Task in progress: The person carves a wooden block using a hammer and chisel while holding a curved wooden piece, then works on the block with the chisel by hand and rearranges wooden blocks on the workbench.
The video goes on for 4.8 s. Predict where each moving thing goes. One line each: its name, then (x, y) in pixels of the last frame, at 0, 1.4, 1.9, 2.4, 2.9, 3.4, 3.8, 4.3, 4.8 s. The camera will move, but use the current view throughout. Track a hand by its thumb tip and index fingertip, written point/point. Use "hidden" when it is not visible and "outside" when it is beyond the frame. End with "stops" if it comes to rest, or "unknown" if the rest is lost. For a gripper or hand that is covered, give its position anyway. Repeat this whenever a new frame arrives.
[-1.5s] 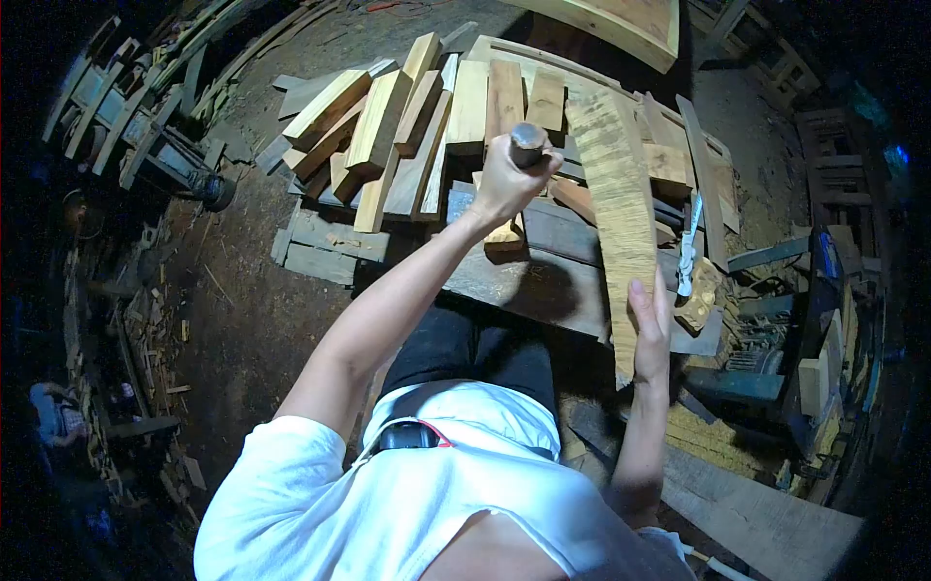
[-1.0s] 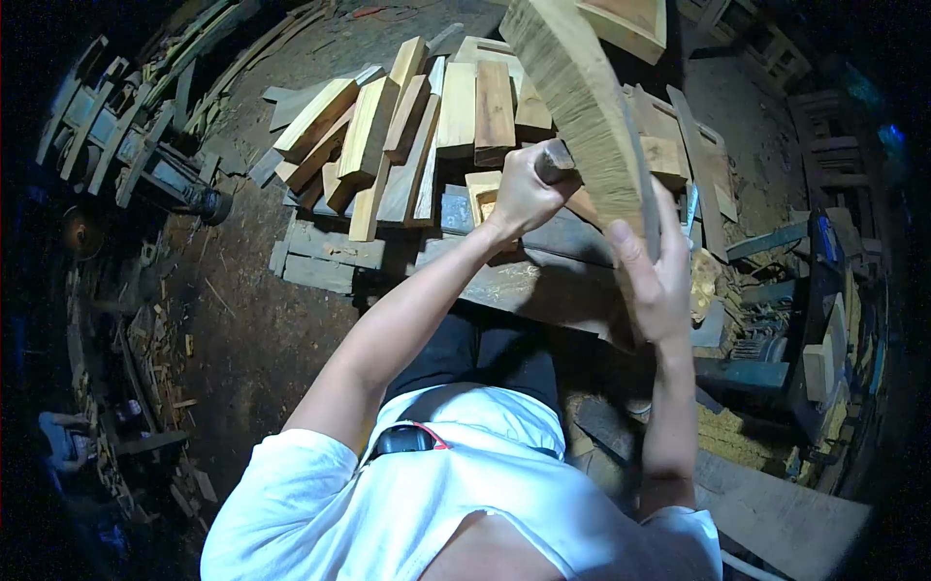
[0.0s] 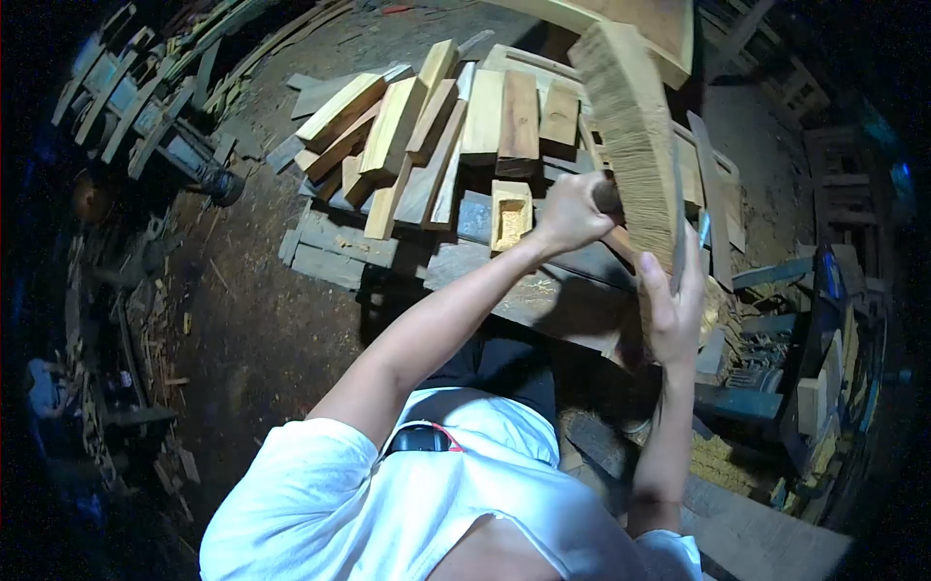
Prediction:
wooden-handled chisel: (596, 200) (570, 199) (591, 221) (507, 144) (543, 175) (587, 215) (490, 145) (515, 164) (587, 212)
curved tapered wooden piece: (644, 167) (711, 170) (646, 192) (657, 209) (703, 173) (757, 170) (690, 197) (660, 208) (684, 161)
left hand: (628, 215)/(621, 192) (602, 197)/(592, 186) (611, 225)/(608, 208) (542, 131)/(531, 151) (576, 176)/(568, 165) (618, 221)/(604, 203) (522, 130)/(515, 149) (546, 154)/(532, 171) (610, 220)/(605, 198)
right hand: (647, 254)/(668, 210) (691, 284)/(703, 250) (654, 282)/(675, 245) (656, 285)/(663, 252) (692, 288)/(708, 253) (716, 284)/(692, 263) (691, 274)/(692, 246) (669, 285)/(673, 252) (709, 279)/(699, 252)

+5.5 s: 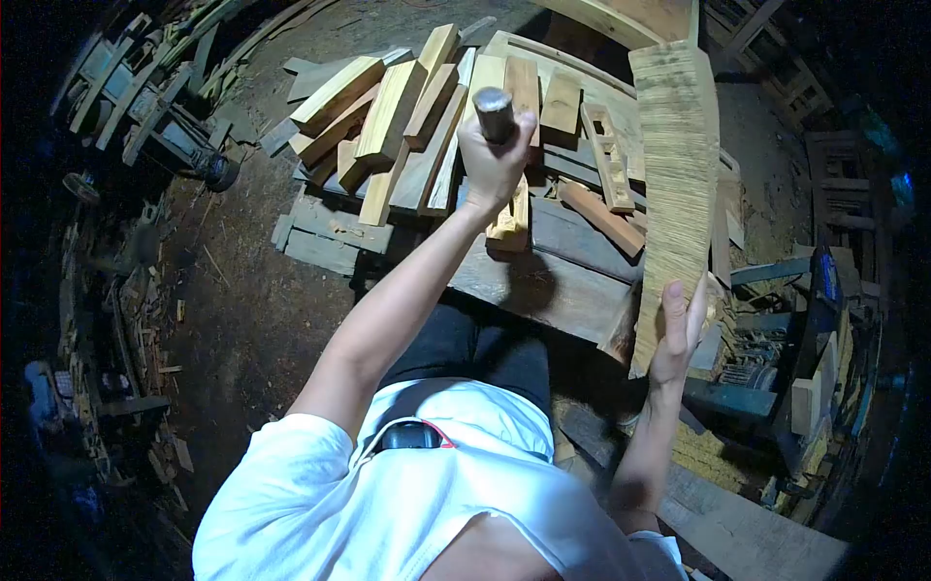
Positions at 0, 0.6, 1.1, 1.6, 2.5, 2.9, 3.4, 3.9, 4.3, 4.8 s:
wooden-handled chisel: (496, 128) (555, 159) (592, 199) (516, 117) (583, 176) (582, 194) (508, 121) (565, 157) (591, 177) (475, 116)
curved tapered wooden piece: (679, 189) (713, 162) (750, 183) (645, 195) (662, 186) (646, 177) (691, 172) (732, 168) (726, 174) (642, 192)
left hand: (531, 116)/(520, 132) (588, 162)/(580, 148) (617, 205)/(612, 181) (548, 112)/(533, 123) (605, 181)/(601, 157) (614, 198)/(602, 179) (538, 109)/(527, 125) (596, 154)/(585, 143) (614, 179)/(607, 165) (498, 104)/(492, 123)
right hand: (676, 279)/(681, 242) (701, 276)/(701, 250) (695, 291)/(687, 267) (649, 278)/(659, 239) (668, 260)/(687, 226) (659, 272)/(667, 229) unknown

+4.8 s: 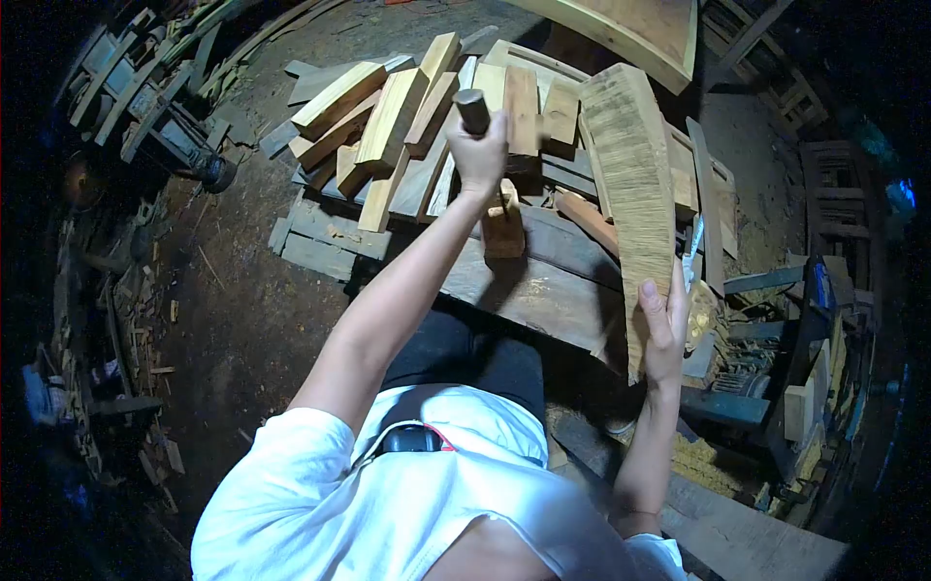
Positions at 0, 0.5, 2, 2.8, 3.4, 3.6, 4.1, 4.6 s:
wooden-handled chisel: (477, 125) (525, 134) (481, 124) (585, 196) (503, 142) (492, 133) (528, 135) (556, 158)
curved tapered wooden piece: (640, 203) (648, 212) (661, 208) (666, 179) (650, 203) (664, 215) (676, 201) (668, 154)
left hand: (500, 114)/(494, 133) (552, 127)/(542, 131) (507, 111)/(500, 127) (606, 200)/(599, 180) (533, 132)/(522, 139) (516, 118)/(503, 130) (552, 130)/(543, 129) (584, 158)/(573, 150)
right hand: (648, 279)/(653, 241) (652, 287)/(658, 252) (671, 274)/(661, 246) (674, 240)/(665, 218) (655, 276)/(657, 241) (669, 286)/(670, 253) (689, 279)/(682, 258) (677, 223)/(682, 178)

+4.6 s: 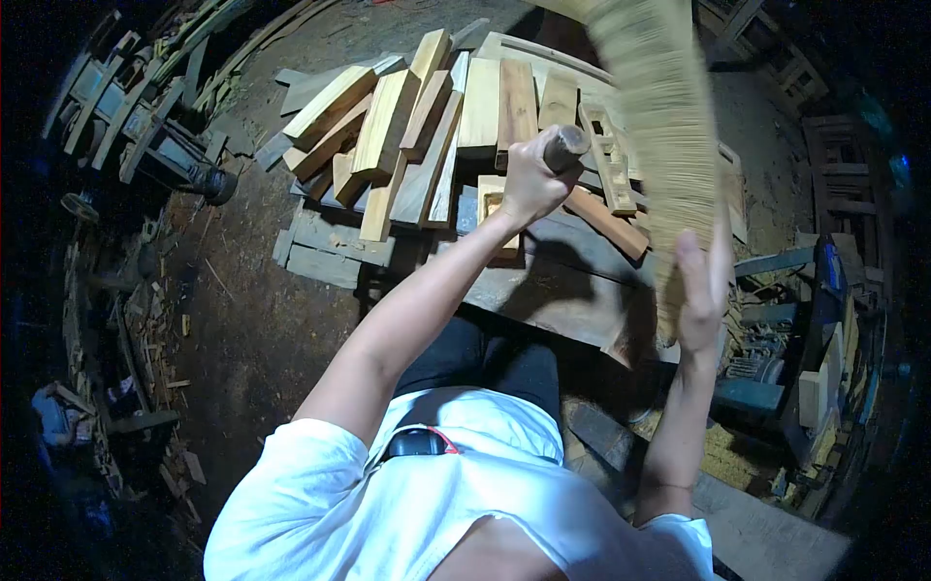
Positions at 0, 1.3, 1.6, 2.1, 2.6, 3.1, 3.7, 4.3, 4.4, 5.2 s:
wooden-handled chisel: (556, 157) (468, 136) (479, 149) (512, 161) (549, 188) (489, 157) (499, 158) (564, 209) (569, 211) (433, 140)
curved tapered wooden piece: (673, 153) (654, 231) (653, 239) (648, 238) (602, 154) (628, 191) (644, 246) (815, 233) (716, 169) (648, 239)
small wooden block with carved hollow: (495, 214) (502, 231) (503, 235) (505, 245) (505, 245) (506, 229) stops
left hand: (585, 155)/(573, 147) (500, 116)/(486, 135) (513, 123)/(503, 146) (546, 154)/(535, 167) (577, 191)/(568, 167) (517, 139)/(511, 148) (537, 142)/(521, 159) (594, 212)/(580, 195) (597, 218)/(585, 194) (459, 116)/(452, 134)
right hand: (685, 229)/(689, 177) (662, 306)/(659, 268) (659, 305)/(655, 270) (656, 303)/(652, 272) (621, 272)/(638, 217) (636, 284)/(634, 243) (655, 306)/(647, 277) (731, 326)/(712, 285) (671, 317)/(673, 262) (653, 309)/(650, 277)

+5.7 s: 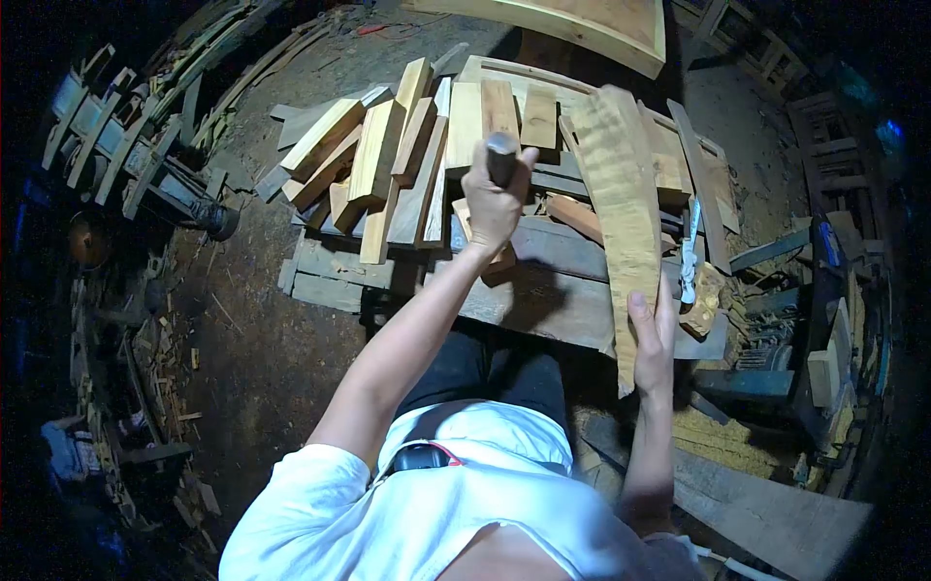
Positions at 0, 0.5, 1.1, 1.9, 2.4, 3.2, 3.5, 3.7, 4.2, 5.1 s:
wooden-handled chisel: (500, 168) (550, 197) (458, 169) (475, 170) (504, 181) (541, 222) (462, 165) (451, 160) (527, 205) (533, 214)
curved tapered wooden piece: (627, 218) (622, 165) (604, 238) (619, 260) (664, 170) (583, 179) (607, 203) (607, 216) (608, 231) (669, 199)
small wooden block with carved hollow: (487, 243) (487, 243) (495, 244) (491, 249) (491, 249) (491, 249) (492, 245) (488, 245) (457, 238) (457, 238)
left hand: (531, 157)/(513, 156) (575, 199)/(558, 177) (482, 148)/(473, 156) (504, 151)/(492, 171) (532, 168)/(517, 172) (558, 223)/(555, 202) (491, 146)/(480, 154) (481, 141)/(472, 160) (569, 214)/(540, 186) (566, 206)/(543, 207)
right hand: (640, 288)/(638, 259) (649, 261)/(654, 208) (621, 294)/(615, 269) (633, 315)/(625, 292) (651, 275)/(655, 229) (600, 282)/(618, 225) (621, 303)/(631, 253) (617, 311)/(627, 263) (616, 318)/(630, 278) (664, 316)/(688, 275)

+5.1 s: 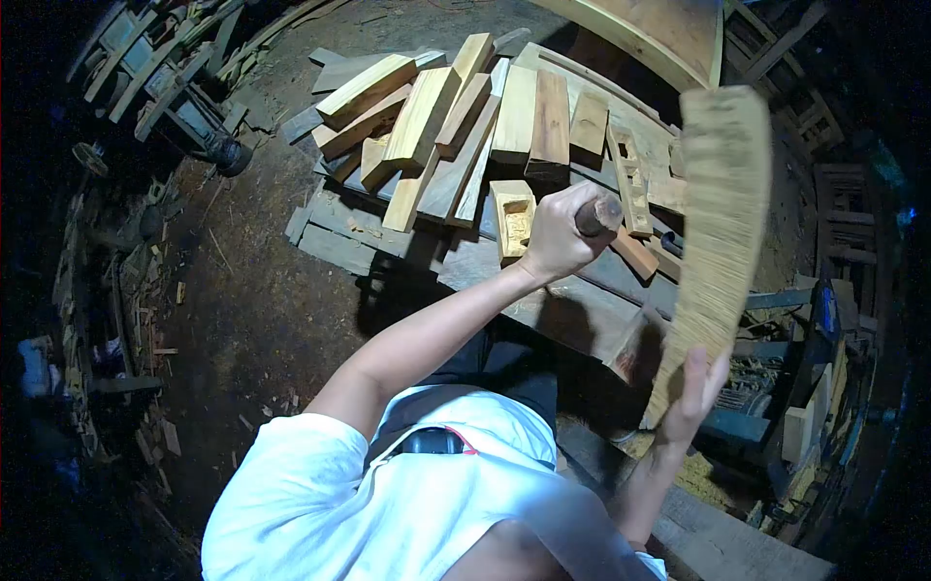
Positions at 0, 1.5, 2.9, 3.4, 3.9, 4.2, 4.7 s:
wooden-handled chisel: (586, 219) (561, 187) (553, 185) (579, 233) (569, 214) (541, 153) (570, 215)
curved tapered wooden piece: (719, 240) (693, 249) (670, 254) (641, 213) (690, 234) (679, 255) (760, 231)
left hand: (620, 220)/(598, 214) (594, 187)/(581, 186) (583, 175)/(566, 190) (609, 238)/(596, 224) (606, 212)/(588, 207) (575, 149)/(557, 158) (606, 212)/(585, 213)
right hand: (693, 348)/(716, 313) (674, 349)/(687, 314) (652, 356)/(669, 309) (626, 333)/(662, 284) (659, 339)/(682, 301) (657, 341)/(674, 308) (704, 369)/(704, 337)

